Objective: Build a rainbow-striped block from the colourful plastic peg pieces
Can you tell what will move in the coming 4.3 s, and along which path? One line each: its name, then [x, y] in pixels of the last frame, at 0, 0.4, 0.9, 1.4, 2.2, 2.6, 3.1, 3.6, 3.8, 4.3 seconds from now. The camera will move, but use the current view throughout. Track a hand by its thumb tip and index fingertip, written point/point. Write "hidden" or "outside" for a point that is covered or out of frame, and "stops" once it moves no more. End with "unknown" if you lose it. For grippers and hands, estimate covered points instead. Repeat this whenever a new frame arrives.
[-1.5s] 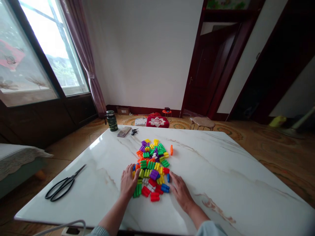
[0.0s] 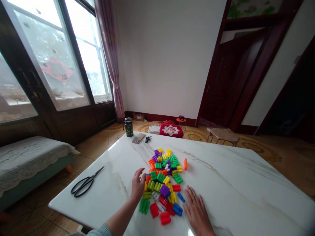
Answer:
orange peg piece: [152, 163] [152, 161] [151, 153] [184, 173] [186, 166] [185, 170] stops
green peg piece: [154, 175] [154, 175] [154, 175] [154, 175] [154, 175] [154, 175] [154, 174] [148, 169] hidden hidden
left hand: [144, 172]/[146, 168] [152, 162]/[149, 157] [151, 154]/[150, 154] [184, 173]/[183, 172] [185, 169]/[184, 166] [172, 161]/[171, 160] [153, 178]/[155, 168] [148, 173]/[149, 165] [153, 175]/[154, 166] [151, 169]/[151, 166]

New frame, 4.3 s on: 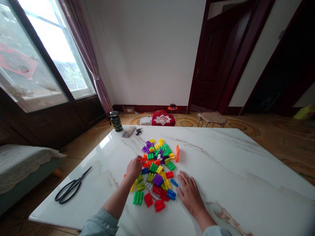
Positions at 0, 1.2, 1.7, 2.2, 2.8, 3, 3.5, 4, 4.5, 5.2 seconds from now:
orange peg piece: [143, 159] [172, 164] [177, 164] stops
left hand: [143, 162]/[143, 159] [172, 165]/[170, 166] [176, 165]/[175, 164] [171, 163]/[175, 159] [175, 166]/[174, 161] [176, 166]/[174, 161] [173, 162]/[170, 158] [141, 168]/[149, 162] [143, 160]/[147, 159] [156, 209]/[153, 182]

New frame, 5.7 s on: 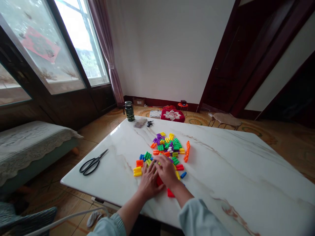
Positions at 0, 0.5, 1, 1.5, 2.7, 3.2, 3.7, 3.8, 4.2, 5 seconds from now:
orange peg piece: [140, 163] [138, 163] [196, 169] [193, 169] [193, 172] [194, 168] [187, 165] [187, 166] [193, 170] [189, 163]
left hand: [163, 185]/[163, 167] [158, 173]/[164, 165] [164, 183]/[163, 165] stops
right hand: [158, 163]/[153, 158] [143, 163]/[145, 156] [194, 168]/[194, 165] [192, 165]/[191, 162] [195, 166]/[194, 160] [191, 169]/[193, 167] [192, 170]/[187, 161] [191, 169]/[187, 162] [193, 170]/[190, 169] [188, 165]/[189, 166]

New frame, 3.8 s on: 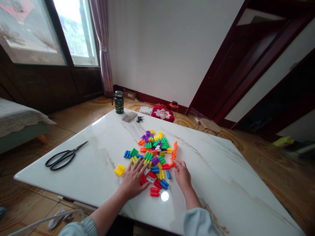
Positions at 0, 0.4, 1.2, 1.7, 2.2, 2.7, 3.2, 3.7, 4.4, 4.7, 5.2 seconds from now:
orange peg piece: [172, 165] [178, 169] [175, 162] [172, 161] stops
orange peg piece: hidden hidden hidden hidden hidden [144, 150] [144, 150] [144, 150] [151, 155] [152, 154] hidden
orange peg piece: [141, 142] [141, 142] [141, 142] [141, 142] [141, 142] [141, 142] [141, 142] [142, 141] [131, 139] stops
left hand: [149, 182]/[150, 163] [149, 182]/[150, 163] [149, 181]/[150, 163] [149, 181]/[150, 163] [149, 182]/[150, 163] [149, 181]/[150, 163] [146, 180]/[148, 164] [141, 153]/[148, 146] [150, 155]/[150, 151] [153, 161]/[154, 157] [156, 156]/[155, 148]
right hand: [176, 169]/[173, 161] [177, 169]/[176, 168] [173, 165]/[174, 166] [174, 165]/[173, 165] [173, 163]/[172, 164] [172, 169]/[173, 171] [166, 174]/[163, 171] stops

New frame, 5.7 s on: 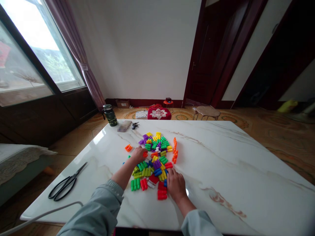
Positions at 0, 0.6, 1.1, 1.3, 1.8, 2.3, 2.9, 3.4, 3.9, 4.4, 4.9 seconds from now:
orange peg piece: hidden [136, 148] [147, 165] [142, 168] [143, 175] [162, 184] [181, 175] [178, 164] [175, 163] stops
orange peg piece: hidden hidden [143, 177] [137, 182] [140, 192] [156, 204] [167, 187] [168, 192] [167, 190] [167, 185] [176, 171]
small orange peg piece: [145, 155] [139, 157] [132, 159] stops
left hand: [144, 158]/[147, 152] [141, 148]/[138, 145] [143, 163]/[150, 157] [141, 168]/[145, 159] [146, 176]/[150, 171] [165, 192]/[166, 191] [169, 176]/[167, 163] [168, 177]/[171, 176] [166, 174]/[169, 173] [163, 172]/[166, 172] [167, 174]/[170, 175]
right hand: [169, 174]/[167, 172] [170, 174]/[167, 172] [168, 172]/[167, 171] [164, 181]/[169, 168] [149, 179]/[153, 167] [161, 184]/[161, 182] [183, 177]/[184, 177] [179, 165]/[176, 162] [178, 166]/[178, 162] [164, 186]/[163, 182] [180, 172]/[178, 169]

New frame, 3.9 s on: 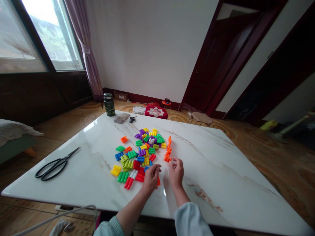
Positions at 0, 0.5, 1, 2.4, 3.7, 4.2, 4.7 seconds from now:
orange peg piece: [158, 182] [159, 177] [168, 166] [169, 163] stops
orange peg piece: [125, 140] [125, 140] [125, 140] [125, 140] [125, 140] [125, 139] [157, 168]
left hand: [159, 168]/[161, 167] [157, 165]/[159, 166] [160, 168]/[162, 169] [161, 174]/[166, 161] [159, 168]/[165, 159] [124, 141]/[124, 136] [157, 166]/[156, 163]
right hand: [171, 162]/[172, 158] [156, 178]/[156, 175] [172, 167]/[171, 165] [169, 165]/[171, 160] [169, 171]/[170, 171] [164, 173]/[164, 175] [164, 171]/[164, 175]

